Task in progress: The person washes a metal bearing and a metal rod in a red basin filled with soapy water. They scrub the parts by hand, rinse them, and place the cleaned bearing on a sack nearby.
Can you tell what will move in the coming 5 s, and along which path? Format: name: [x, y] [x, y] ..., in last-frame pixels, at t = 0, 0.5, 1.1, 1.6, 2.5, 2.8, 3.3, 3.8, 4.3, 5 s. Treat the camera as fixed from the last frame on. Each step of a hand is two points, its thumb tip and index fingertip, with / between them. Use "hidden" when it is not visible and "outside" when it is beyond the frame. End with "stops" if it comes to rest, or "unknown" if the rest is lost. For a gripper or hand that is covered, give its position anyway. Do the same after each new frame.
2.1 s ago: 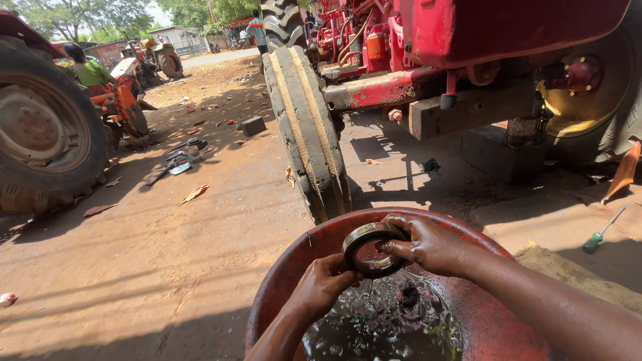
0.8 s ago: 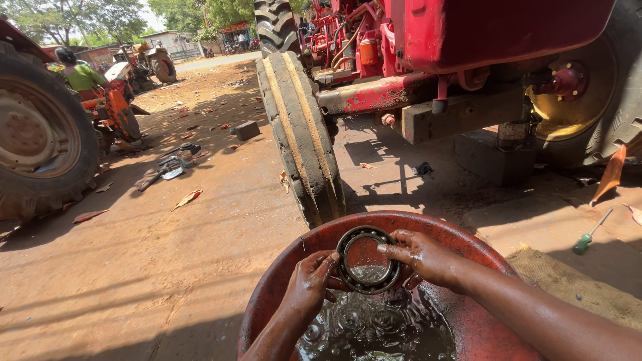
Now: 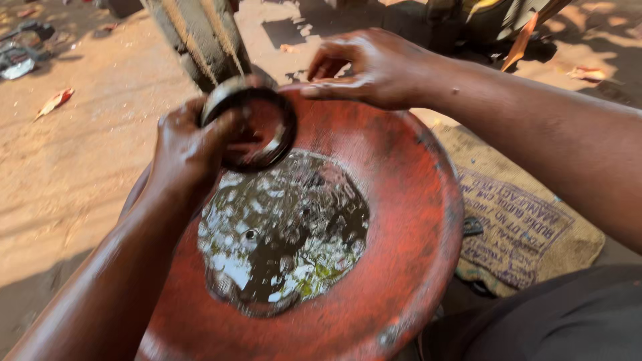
large steel ball bearing: [248, 125] [232, 130] [279, 138] [306, 140] [321, 109] [279, 83] [271, 130] [277, 79] [271, 21] [313, 99]
flat dark metal bar with holes: [471, 228] [483, 203] [502, 206] [401, 59] [213, 98] [253, 131] [228, 136] [255, 136] [233, 130] [242, 116]
left hand: [241, 112]/[243, 105] [219, 104]/[230, 113] [264, 107]/[277, 124] [282, 78]/[308, 104] [239, 95]/[260, 95] [206, 124]/[261, 117] [191, 133]/[263, 113] [195, 127]/[269, 113] [190, 125]/[264, 111] [207, 87]/[275, 93]
right hand: [314, 97]/[323, 80] [510, 206]/[498, 190] [501, 219]/[516, 204] [396, 44]/[390, 26] [308, 93]/[301, 89] [278, 104]/[289, 115] [258, 140]/[279, 147] [269, 70]/[265, 88] [274, 22]/[279, 63] [318, 40]/[320, 86]

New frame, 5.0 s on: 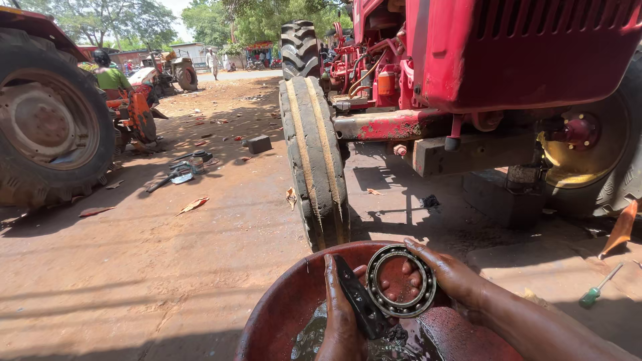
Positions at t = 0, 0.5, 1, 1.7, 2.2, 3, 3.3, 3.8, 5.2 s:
large steel ball bearing: [400, 281] [400, 252] [380, 234] [372, 283] [364, 282] [358, 271] hidden hidden [395, 284]
flat dark metal bar with holes: [359, 298] [357, 303] [354, 291] [361, 296] [346, 296] [348, 283] [350, 286] [348, 281] [346, 275]
left hand: [325, 259]/[368, 267] [325, 266]/[352, 275] [301, 270]/[345, 266] [307, 263]/[337, 246] [294, 268]/[338, 259] [291, 265]/[345, 248] [293, 269]/[334, 262] [288, 273]/[326, 258] [359, 254]/[360, 245]
right hand: [410, 239]/[407, 272] [388, 227]/[386, 237] [356, 250]/[371, 241] [371, 256]/[370, 268] [357, 258]/[362, 266] [364, 275]/[365, 280] [383, 238]/[385, 237] [361, 276]/[373, 289] [388, 242]/[384, 259]

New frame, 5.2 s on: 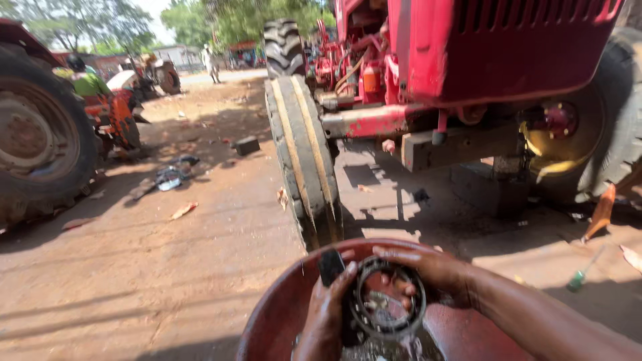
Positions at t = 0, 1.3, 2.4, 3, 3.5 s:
large steel ball bearing: [387, 298] [401, 187] [394, 284] [384, 272] [415, 211]
flat dark metal bar with holes: [338, 291] [340, 305] [334, 338] [346, 297] [334, 302]
left hand: [351, 269]/[352, 259] [289, 281]/[332, 274] [336, 357]/[323, 332] [362, 270]/[360, 274] [296, 254]/[327, 263]
right hand: [379, 256]/[376, 273] [401, 217]/[405, 214] [406, 235]/[398, 275] [409, 232]/[395, 263] [406, 196]/[402, 201]

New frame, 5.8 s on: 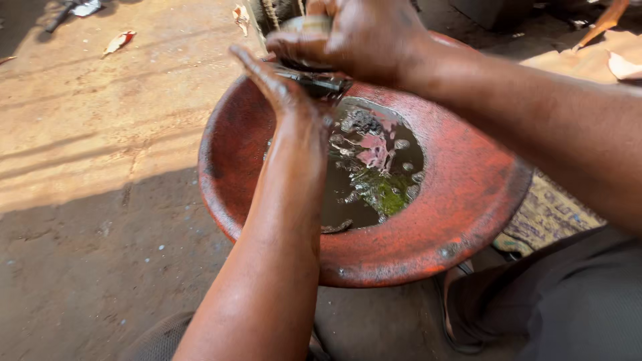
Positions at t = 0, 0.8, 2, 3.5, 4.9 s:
large steel ball bearing: [306, 38] [320, 17] hidden [346, 65] [378, 27]
flat dark metal bar with holes: [306, 79] [303, 70] [314, 79] [309, 88] [316, 69]
left hand: [223, 45]/[294, 39] [227, 54]/[284, 47] [239, 65]/[293, 52] [236, 64]/[312, 55] [311, 54]/[338, 59]
right hand: [262, 32]/[311, 32] [290, 51]/[330, 41] [306, 55]/[337, 36] [336, 96]/[354, 65] outside/[391, 14]

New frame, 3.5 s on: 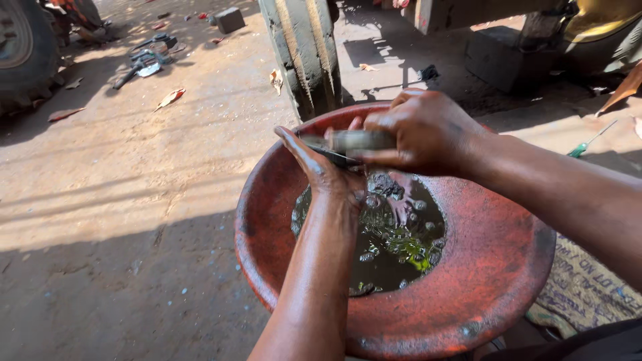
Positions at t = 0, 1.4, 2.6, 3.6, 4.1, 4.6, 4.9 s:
large steel ball bearing: [361, 141] [389, 108] outside [348, 141] [340, 94] [370, 30] [355, 129]
flat dark metal bar with holes: [329, 152] [336, 135] [322, 149] [329, 159] [325, 170] [326, 155] [345, 153]
left hand: [270, 133]/[332, 125] [331, 123]/[355, 126] [261, 127]/[316, 119] [266, 144]/[335, 115] [270, 148]/[322, 134] [270, 140]/[317, 132] [285, 138]/[331, 143]
right hand: [353, 166]/[368, 141] [408, 52]/[400, 99] outside [330, 107]/[343, 104] [325, 111]/[358, 122] [351, 135]/[373, 140] [342, 137]/[366, 139]

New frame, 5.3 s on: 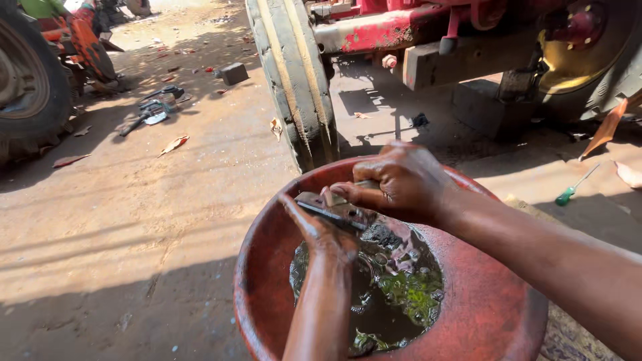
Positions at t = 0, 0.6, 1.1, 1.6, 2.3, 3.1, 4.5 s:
large steel ball bearing: [353, 192] [378, 25] [406, 45] [354, 138] [361, 66] [348, 82] [371, 61]
flat dark metal bar with holes: [334, 212] [330, 195] [339, 188] [342, 179] [334, 193] stops
left hand: [275, 191]/[332, 171] [279, 182]/[323, 169] [291, 168]/[338, 152] [287, 161]/[339, 151] [279, 176]/[312, 177] [275, 174]/[317, 168] [277, 177]/[312, 167]
right hand: [337, 201]/[360, 187] [347, 94]/[374, 93] [372, 121]/[389, 125] [336, 172]/[364, 151] [371, 53]/[389, 93] [347, 76]/[363, 98] [345, 158]/[351, 163]

